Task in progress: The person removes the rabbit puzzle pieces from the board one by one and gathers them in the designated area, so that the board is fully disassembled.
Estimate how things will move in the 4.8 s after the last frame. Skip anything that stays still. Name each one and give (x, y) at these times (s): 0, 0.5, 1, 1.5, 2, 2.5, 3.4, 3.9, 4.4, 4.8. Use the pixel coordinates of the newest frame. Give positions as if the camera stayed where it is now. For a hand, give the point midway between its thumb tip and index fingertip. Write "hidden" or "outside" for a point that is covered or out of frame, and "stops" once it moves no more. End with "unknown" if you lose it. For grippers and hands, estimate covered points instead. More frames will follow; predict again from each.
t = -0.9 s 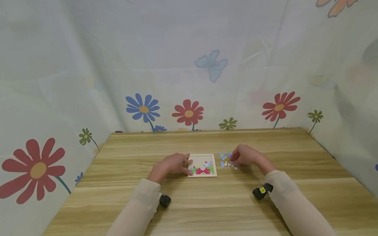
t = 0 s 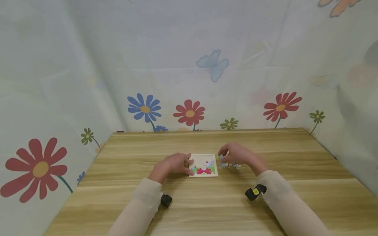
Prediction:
white and pale blue puzzle piece: (210, 163) (207, 163) (208, 165) (207, 164) (221, 158) (246, 160) (246, 163) stops
right hand: (216, 157) (203, 163) (204, 164) (204, 164) (215, 156) (240, 159) (238, 162) (238, 163) (237, 155) (215, 158)

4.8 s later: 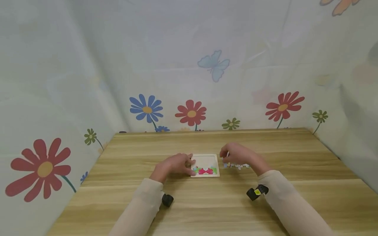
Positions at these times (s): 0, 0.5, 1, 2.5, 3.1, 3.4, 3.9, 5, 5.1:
green and blue corner puzzle piece: (196, 171) (195, 170) (195, 170) (195, 168) (205, 166) (207, 167) (223, 169) (230, 174) (230, 174)
right hand: (217, 158) (194, 169) (193, 170) (194, 165) (202, 162) (204, 163) (218, 165) (225, 170) (225, 169)

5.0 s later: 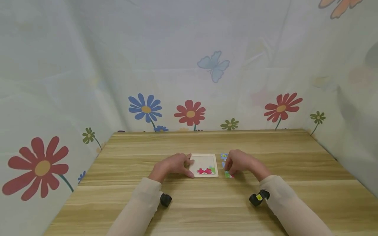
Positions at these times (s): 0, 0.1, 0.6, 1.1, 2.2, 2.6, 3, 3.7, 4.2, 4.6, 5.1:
red puzzle piece: (203, 171) (203, 171) (203, 171) (203, 171) (201, 171) (201, 170) (203, 170) (207, 167) (233, 167) (241, 171) (238, 173)
right hand: (224, 170) (224, 169) (213, 166) (197, 169) (197, 169) (198, 167) (198, 165) (201, 163) (224, 163) (236, 168) (232, 171)

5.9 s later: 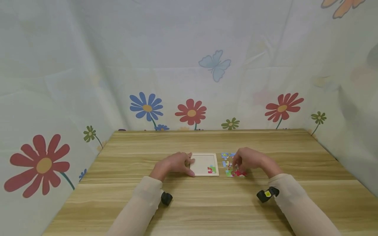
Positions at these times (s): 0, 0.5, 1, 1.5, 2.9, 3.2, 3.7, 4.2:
green and red corner puzzle piece: (211, 170) (211, 170) (210, 170) (210, 169) (231, 158) (249, 159) (252, 172) (250, 173)
right hand: (231, 168) (208, 166) (204, 171) (205, 171) (224, 160) (240, 162) (244, 170) (242, 170)

